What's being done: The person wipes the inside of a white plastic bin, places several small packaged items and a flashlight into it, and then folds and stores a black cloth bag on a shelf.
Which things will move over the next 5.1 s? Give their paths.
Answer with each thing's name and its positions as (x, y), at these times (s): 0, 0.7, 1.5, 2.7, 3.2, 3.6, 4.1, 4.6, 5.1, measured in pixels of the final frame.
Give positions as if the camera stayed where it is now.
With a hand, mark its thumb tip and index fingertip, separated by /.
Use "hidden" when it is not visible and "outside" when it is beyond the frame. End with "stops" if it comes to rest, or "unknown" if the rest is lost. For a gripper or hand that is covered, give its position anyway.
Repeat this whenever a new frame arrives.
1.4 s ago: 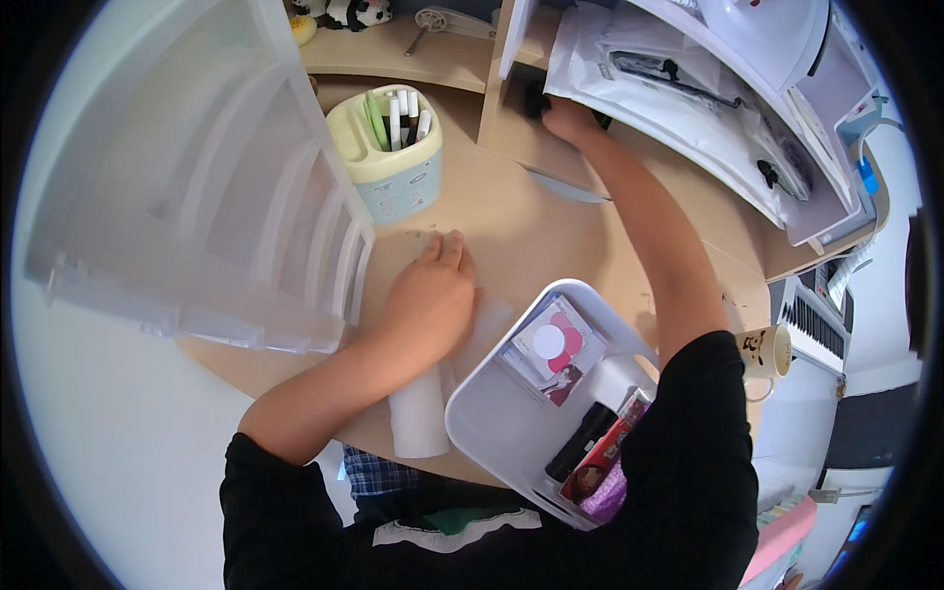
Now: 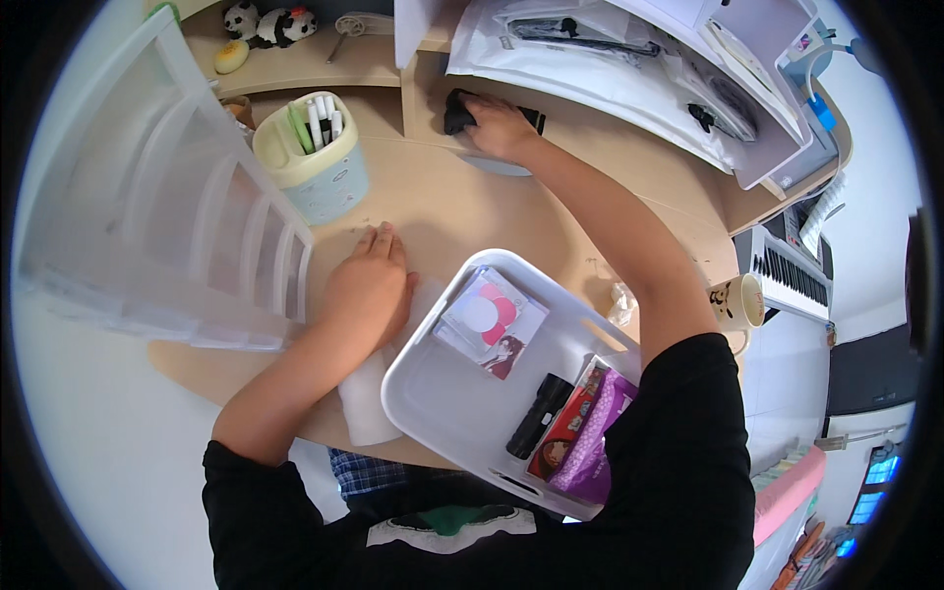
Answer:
black cloth: (469, 114) (627, 135) (652, 147) (553, 152) (577, 146) (597, 167) (649, 160) (615, 146) (683, 186)
left hand: (405, 278)/(388, 238) (401, 278)/(389, 236) (397, 269)/(388, 240) (499, 208)/(478, 200) (501, 206)/(479, 197) (499, 209)/(479, 201) (536, 191)/(515, 188) (535, 201)/(516, 193) (532, 202)/(514, 192)
right hand: (468, 126)/(466, 96) (624, 140)/(627, 114) (643, 151)/(647, 131) (556, 162)/(539, 132) (564, 158)/(553, 124) (601, 173)/(569, 153) (642, 165)/(644, 140) (600, 154)/(601, 125) (683, 162)/(690, 160)

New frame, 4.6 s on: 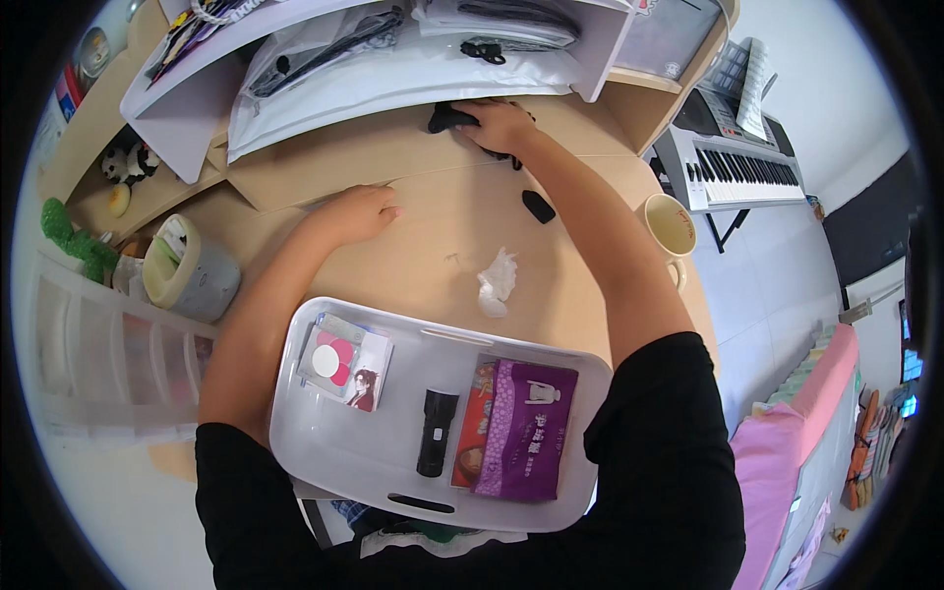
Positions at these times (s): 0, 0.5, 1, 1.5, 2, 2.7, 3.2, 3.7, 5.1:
black cloth: (460, 121) (568, 126) (475, 116) (586, 123) (582, 121) (582, 121) (582, 121) (583, 120) (513, 115)
cream mug: (665, 229) (665, 229) (665, 229) (665, 229) (665, 229) (508, 179) (342, 190) (336, 201) (336, 201)
left hand: (398, 213)/(379, 212) (395, 215)/(375, 213) (395, 215)/(373, 214) (399, 213)/(384, 209) (400, 217)/(386, 209) (389, 205)/(387, 207) (392, 272)/(372, 279) (467, 211)/(472, 190) (475, 221)/(482, 181)
right hand: (461, 134)/(455, 103) (565, 100)/(575, 94) (467, 95)/(463, 72) (552, 123)/(565, 88) (553, 185)/(570, 150) (492, 195)/(519, 120) (339, 209)/(354, 160) (526, 116)/(546, 95) (521, 109)/(492, 90)

